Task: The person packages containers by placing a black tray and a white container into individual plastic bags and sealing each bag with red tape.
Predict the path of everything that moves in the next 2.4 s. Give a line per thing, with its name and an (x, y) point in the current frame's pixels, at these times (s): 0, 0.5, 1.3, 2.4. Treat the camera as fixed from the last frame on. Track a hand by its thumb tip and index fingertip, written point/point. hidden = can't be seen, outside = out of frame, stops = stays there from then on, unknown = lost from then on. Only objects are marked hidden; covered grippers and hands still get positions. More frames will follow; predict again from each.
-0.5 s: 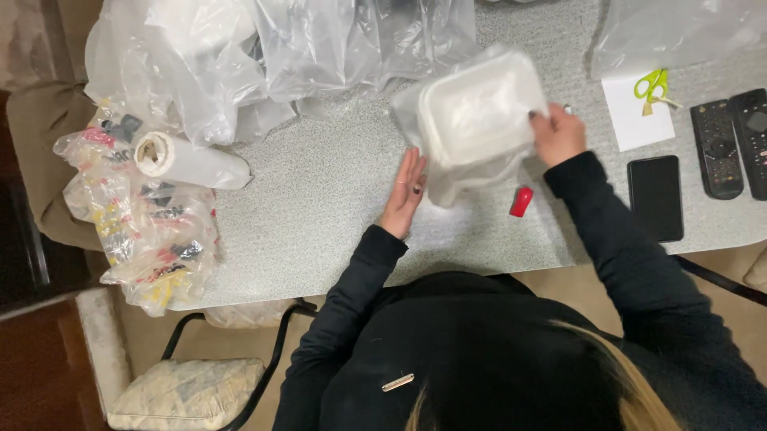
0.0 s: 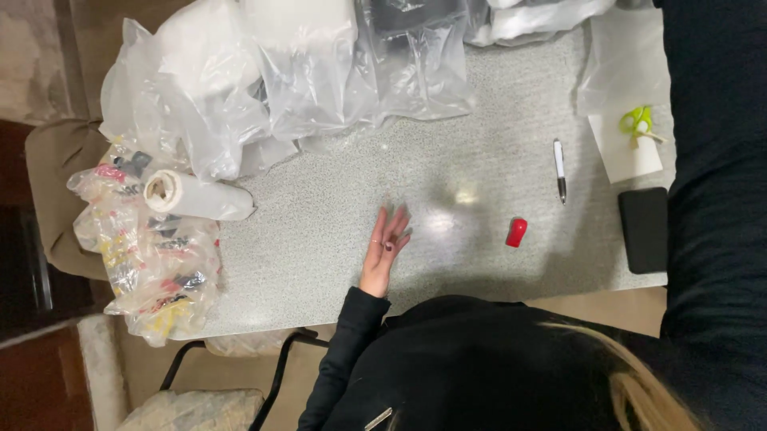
black tray in clear plastic bag: (417, 36) (417, 36) (404, 33) (421, 172)
left hand: (390, 243)/(382, 208) (390, 234)/(385, 205) (367, 252)/(359, 230) (376, 230)/(365, 210)

